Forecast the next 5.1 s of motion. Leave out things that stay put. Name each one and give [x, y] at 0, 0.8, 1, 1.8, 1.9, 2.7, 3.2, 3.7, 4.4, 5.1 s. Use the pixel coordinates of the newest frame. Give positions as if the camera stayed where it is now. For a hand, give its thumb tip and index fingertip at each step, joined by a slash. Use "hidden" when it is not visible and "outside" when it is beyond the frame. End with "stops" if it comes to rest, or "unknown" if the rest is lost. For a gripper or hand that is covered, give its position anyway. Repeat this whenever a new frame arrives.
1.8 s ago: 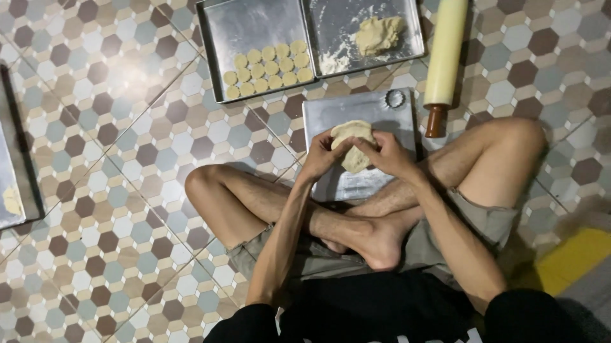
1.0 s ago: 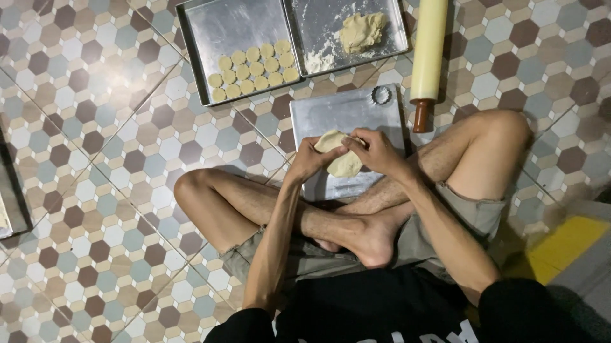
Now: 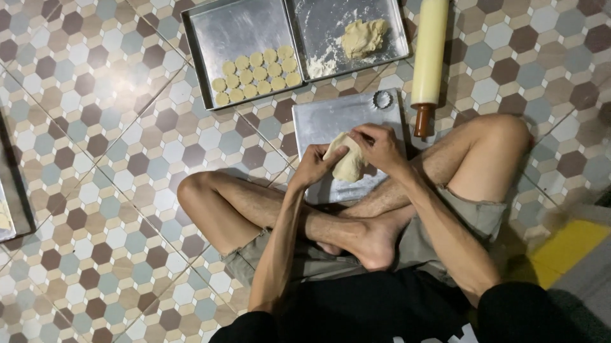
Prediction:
flattened piece of pale dough: [346, 157] [341, 147] [342, 147] [345, 150] [346, 149] [347, 130] [345, 125] [346, 127] [347, 134] [351, 132]
left hand: [348, 149]/[339, 167] [341, 143]/[341, 150] [343, 151]/[335, 153] [350, 147]/[343, 149] [350, 145]/[343, 150] [346, 121]/[343, 127] [339, 117]/[340, 123] [343, 124]/[345, 121] [339, 126]/[337, 133] [342, 134]/[342, 124]
right hand: [351, 131]/[352, 137] [350, 141]/[349, 141] [346, 142]/[353, 146] [348, 131]/[359, 150] [349, 124]/[360, 146] [358, 108]/[348, 112] [350, 117]/[351, 112] [344, 125]/[344, 115] [349, 121]/[347, 122] [351, 127]/[353, 105]

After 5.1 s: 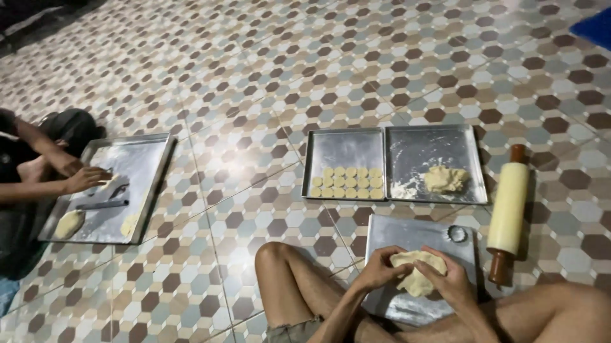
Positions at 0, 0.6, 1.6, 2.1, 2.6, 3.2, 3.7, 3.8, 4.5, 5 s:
flattened piece of pale dough: [418, 272] [416, 267] [413, 273] [414, 274] [414, 270] [415, 271] [410, 276] [410, 277] [418, 256] [410, 274]
left hand: [410, 269]/[412, 261] [410, 257]/[409, 255] [408, 260]/[407, 263] [407, 258]/[413, 260] [404, 253]/[403, 262] [411, 261]/[409, 269] [403, 251]/[407, 258] [403, 251]/[405, 257] [402, 250]/[409, 246] [410, 266]/[411, 260]
right hand: [419, 268]/[422, 250] [424, 258]/[429, 254] [411, 263]/[413, 265] [413, 262]/[409, 261] [418, 260]/[415, 258] [421, 256]/[421, 263] [418, 256]/[411, 267] [417, 257]/[415, 257] [420, 259]/[425, 249] [421, 263]/[412, 266]

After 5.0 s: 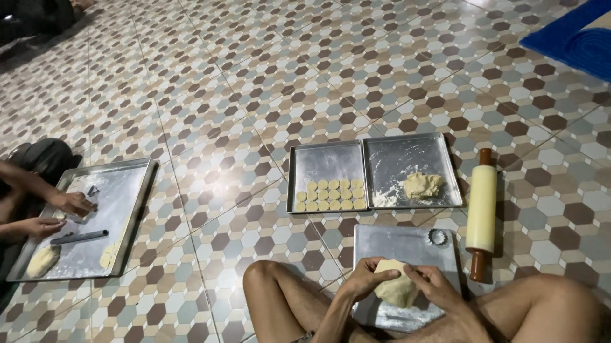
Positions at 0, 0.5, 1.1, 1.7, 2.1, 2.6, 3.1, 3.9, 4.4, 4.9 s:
left hand: [395, 275]/[396, 269] [390, 257]/[389, 260] [381, 252]/[380, 275] [363, 244]/[377, 262] [388, 256]/[382, 277] [382, 252]/[377, 277] [393, 261]/[389, 272] [394, 266]/[397, 270] [390, 263]/[386, 286] [378, 243]/[375, 270]
right hand: [406, 271]/[399, 275] [407, 265]/[408, 264] [389, 279]/[397, 290] [386, 280]/[396, 287] [389, 273]/[387, 273] [390, 276]/[388, 275] [400, 267]/[391, 267] [413, 263]/[409, 272] [396, 275]/[396, 277] [394, 263]/[397, 268]

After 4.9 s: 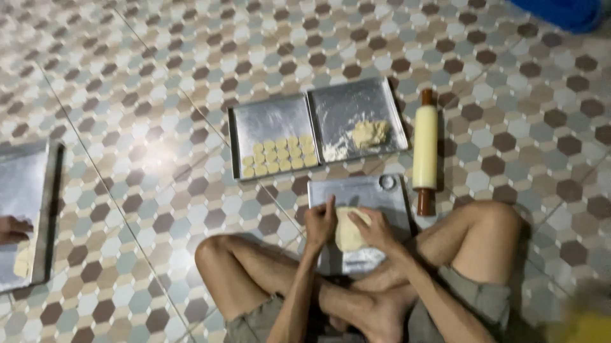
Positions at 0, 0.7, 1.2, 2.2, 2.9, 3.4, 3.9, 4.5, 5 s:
flattened piece of pale dough: [351, 229] [347, 232] [344, 233] [340, 244] [345, 247] [345, 242] [345, 241] [344, 239] [350, 242]
left hand: [334, 199]/[333, 225] [345, 222]/[342, 233] [344, 232]/[335, 232] [321, 238]/[336, 244] [352, 247]/[344, 252] [348, 239]/[340, 254] [351, 241]/[344, 250] [347, 238]/[341, 247] [356, 245]/[346, 248]
right hand: [351, 215]/[355, 219] [347, 217]/[352, 231] [344, 241]/[354, 241] [343, 246]/[361, 220] [348, 242]/[351, 237] [358, 230]/[361, 244] [353, 235]/[365, 250] [349, 239]/[363, 253] [357, 236]/[363, 251]

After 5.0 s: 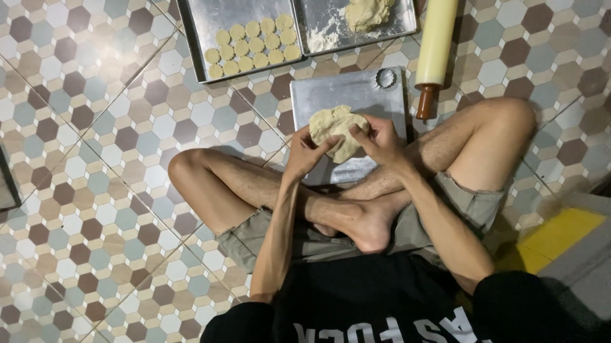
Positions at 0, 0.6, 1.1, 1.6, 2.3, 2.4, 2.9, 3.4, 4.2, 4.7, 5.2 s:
flattened piece of pale dough: [339, 132] [338, 141] [343, 143] [340, 140] [345, 141] [344, 141] [346, 130] [342, 128] [339, 144] [278, 106] [290, 113]
left hand: [347, 138]/[335, 140] [334, 128]/[329, 149] [339, 134]/[337, 150] [332, 126]/[339, 131] [340, 120]/[343, 134] [338, 120]/[340, 136] [338, 121]/[337, 118] [336, 126]/[332, 129] [342, 137]/[340, 137] [262, 100]/[265, 102] [277, 105]/[278, 108]
right hand: [348, 124]/[355, 141] [348, 120]/[345, 133] [341, 129]/[339, 129] [340, 126]/[337, 119] [344, 124]/[343, 119] [349, 122]/[348, 125] [359, 105]/[355, 115] [348, 126]/[353, 126] [351, 120]/[344, 116] [342, 147]/[347, 126] [353, 143]/[353, 142]

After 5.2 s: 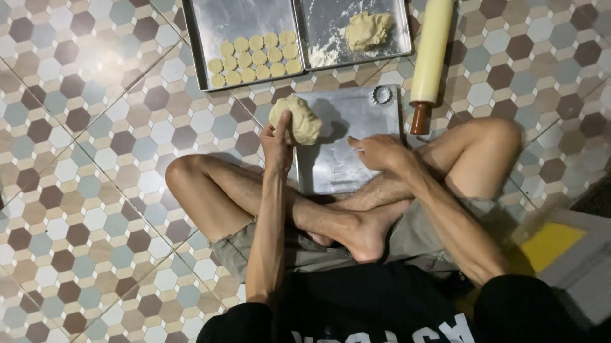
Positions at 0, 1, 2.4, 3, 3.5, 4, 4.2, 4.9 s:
flattened piece of pale dough: [297, 120] [341, 147] [345, 138] [353, 148] [355, 142] [347, 155] stops
left hand: [285, 112]/[285, 115] [344, 143]/[337, 145] [340, 132]/[339, 133] [346, 137]/[351, 145] [344, 129]/[352, 130] [346, 142]/[348, 138] [347, 138]/[348, 141] [351, 143]/[344, 149]
right hand: [357, 152]/[356, 151] [350, 133]/[344, 129] [352, 129]/[360, 149] [352, 127]/[346, 128] [361, 119]/[357, 124] [356, 133]/[350, 133] [356, 129]/[352, 126] [346, 138]/[345, 145]

